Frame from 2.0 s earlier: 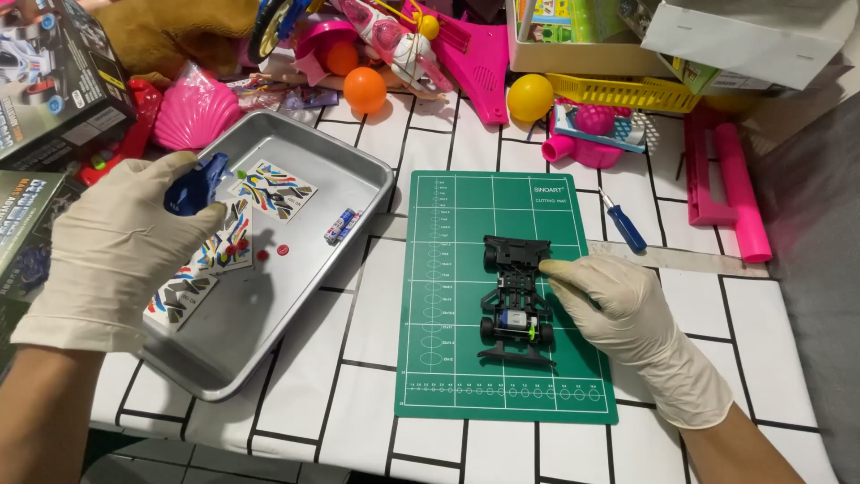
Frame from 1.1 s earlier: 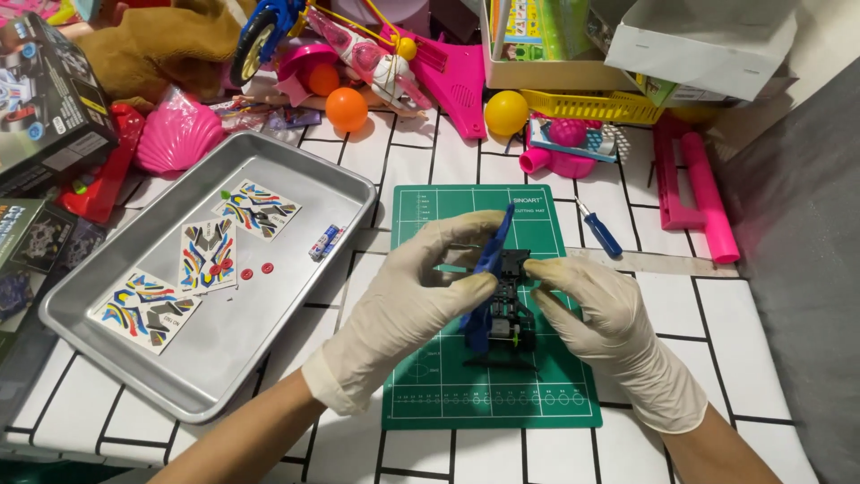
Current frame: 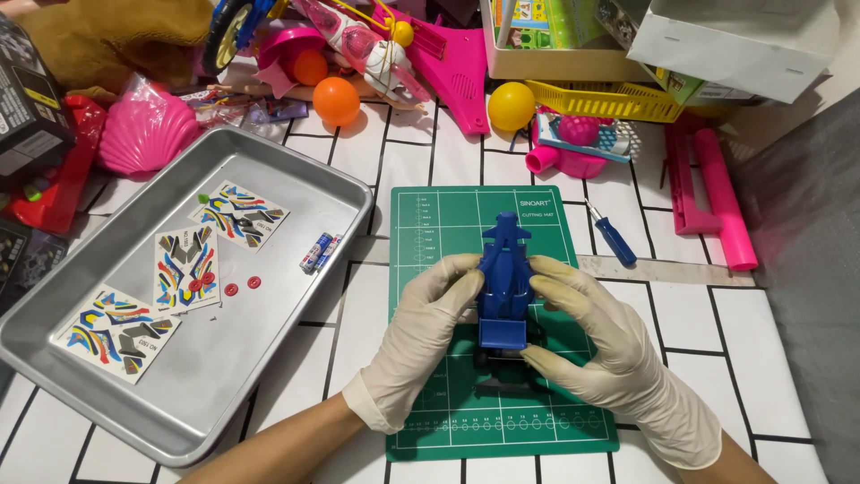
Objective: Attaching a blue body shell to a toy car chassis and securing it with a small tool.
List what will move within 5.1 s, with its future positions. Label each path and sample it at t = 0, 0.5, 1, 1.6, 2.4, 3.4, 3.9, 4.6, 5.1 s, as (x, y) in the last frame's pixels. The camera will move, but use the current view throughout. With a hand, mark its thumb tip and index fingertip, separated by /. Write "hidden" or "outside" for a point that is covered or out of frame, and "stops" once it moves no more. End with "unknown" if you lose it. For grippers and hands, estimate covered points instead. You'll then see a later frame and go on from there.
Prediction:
blue car body shell: (504, 282) (503, 283) (507, 281) (510, 282) (522, 294) (515, 319) stops
black toy car chassis: (508, 360) (508, 360) (508, 360) (508, 360) (508, 360) (504, 335) stops
left hand: (479, 275)/(495, 266) (502, 307)/(505, 264) (482, 279)/(490, 244) (485, 282)/(495, 250) (497, 293)/(502, 268) (479, 301)/(486, 252) (498, 297)/(487, 259) (505, 314)/(488, 258) (505, 318)/(489, 260)
right hand: (521, 348)/(535, 281) (517, 342)/(530, 280) (523, 341)/(536, 277) (523, 349)/(542, 270) (551, 347)/(536, 283) (548, 360)/(525, 306) (539, 371)/(516, 309) stops

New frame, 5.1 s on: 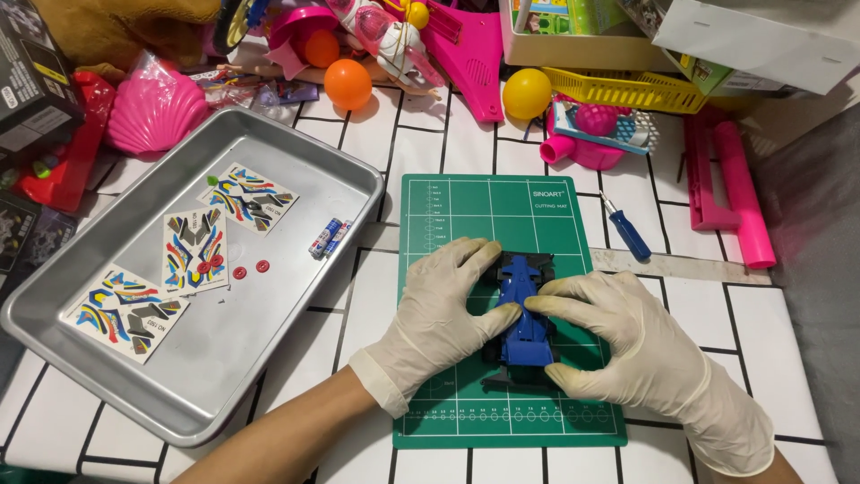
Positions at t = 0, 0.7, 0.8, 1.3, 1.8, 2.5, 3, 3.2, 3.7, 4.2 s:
blue car body shell: (524, 313) (524, 312) (524, 312) (525, 312) (527, 313) (525, 315) (526, 315) (527, 314) (528, 315) (539, 332)
black toy car chassis: (521, 324) (523, 323) (522, 323) (524, 323) (525, 324) (524, 325) (525, 326) (526, 326) (528, 326) (540, 349)
left hand: (516, 309)/(502, 249) (518, 308)/(503, 249) (518, 308)/(502, 249) (520, 311)/(508, 247) (527, 313)/(509, 252) (523, 315)/(508, 251) (521, 316)/(507, 250) (520, 317)/(507, 251) (521, 316)/(508, 252) (515, 289)/(499, 227)
right hand: (551, 367)/(529, 304) (551, 364)/(529, 303) (552, 366)/(530, 302) (549, 366)/(529, 302) (549, 368)/(529, 302) (550, 368)/(529, 304) (549, 369)/(529, 305) (551, 368)/(530, 304) (550, 370)/(530, 302) (560, 336)/(564, 272)

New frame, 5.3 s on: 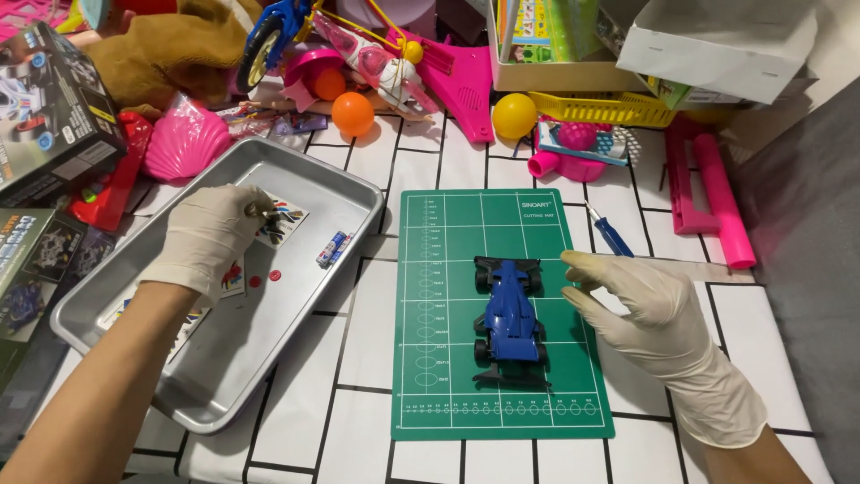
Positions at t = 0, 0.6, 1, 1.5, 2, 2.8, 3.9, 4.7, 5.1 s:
blue car body shell: (511, 313) (511, 313) (511, 313) (511, 313) (506, 305) (503, 297) stops
black toy car chassis: (509, 324) (509, 324) (509, 324) (509, 324) (502, 314) (502, 307) stops
small black clip: (265, 211) (429, 266) (524, 296) (524, 307) hidden hidden hidden hidden hidden
left hand: (254, 214)/(266, 206) (414, 260)/(434, 231) (519, 306)/(514, 265) (520, 319)/(518, 278) (501, 298)/(498, 252) (515, 312)/(501, 249) (515, 312)/(503, 256) stops
right hand: (565, 286)/(566, 261) (560, 298)/(563, 279) (530, 318)/(542, 300) (531, 316)/(539, 306) (534, 334)/(526, 335) (524, 348)/(514, 361) (518, 347)/(521, 359) (515, 346)/(520, 355) (512, 349)/(514, 360)

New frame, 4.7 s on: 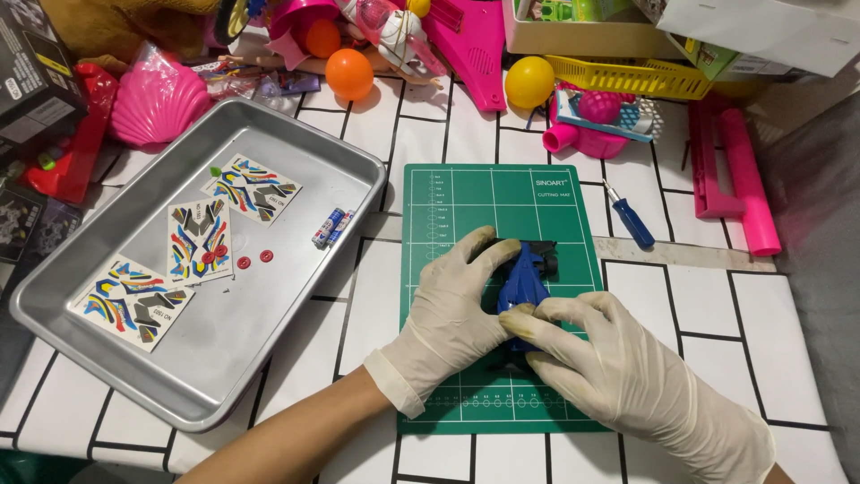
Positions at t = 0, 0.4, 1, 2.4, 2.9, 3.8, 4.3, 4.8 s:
left hand: (531, 303)/(519, 245) (528, 304)/(519, 247) (533, 302)/(520, 248) (533, 306)/(518, 245) (530, 307)/(521, 245) (507, 276)/(503, 225) (266, 251)/(280, 219) (235, 263)/(245, 224)
right hand: (535, 343)/(540, 352) (531, 345)/(532, 357) (545, 340)/(553, 363) (548, 355)/(556, 356) (537, 349)/(542, 338) (574, 298)/(571, 274) stops

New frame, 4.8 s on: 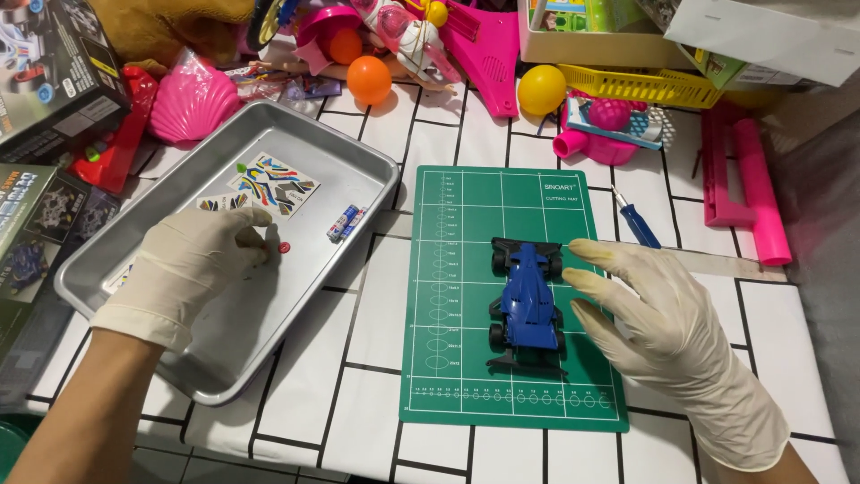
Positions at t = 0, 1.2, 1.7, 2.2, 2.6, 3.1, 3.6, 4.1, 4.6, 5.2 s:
left hand: (254, 254)/(266, 218) (496, 233)/(506, 203) (495, 238)/(502, 211) (498, 242)/(509, 218) (495, 243)/(510, 225) (489, 243)/(510, 228) (489, 241)/(511, 236) (491, 234)/(516, 232) (496, 223)/(509, 202) (495, 229)/(510, 207)
right hand: (578, 293)/(571, 274) (568, 286)/(567, 268) (551, 297)/(540, 282) (538, 305)/(529, 288) stops

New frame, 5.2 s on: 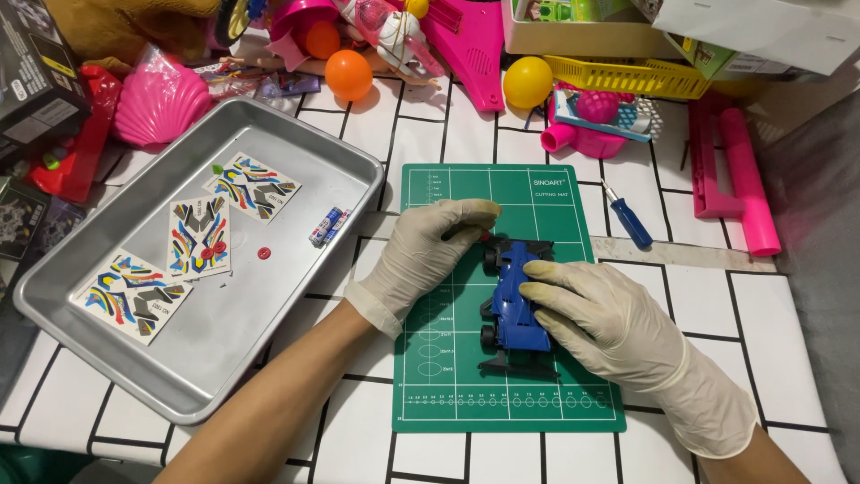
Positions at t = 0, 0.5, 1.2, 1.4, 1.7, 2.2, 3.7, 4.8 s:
left hand: (484, 228)/(499, 206) (488, 228)/(499, 208) (486, 230)/(502, 216) (484, 231)/(503, 217) (485, 234)/(503, 220) (484, 230)/(508, 213) (484, 241)/(500, 222) (480, 247)/(502, 227)
right hand: (535, 311)/(523, 289) (534, 311)/(523, 289) (530, 313)/(522, 292) (530, 315)/(522, 293) (532, 316)/(522, 294) (531, 314)/(520, 294) (531, 314)/(522, 293) (554, 266)/(545, 250)

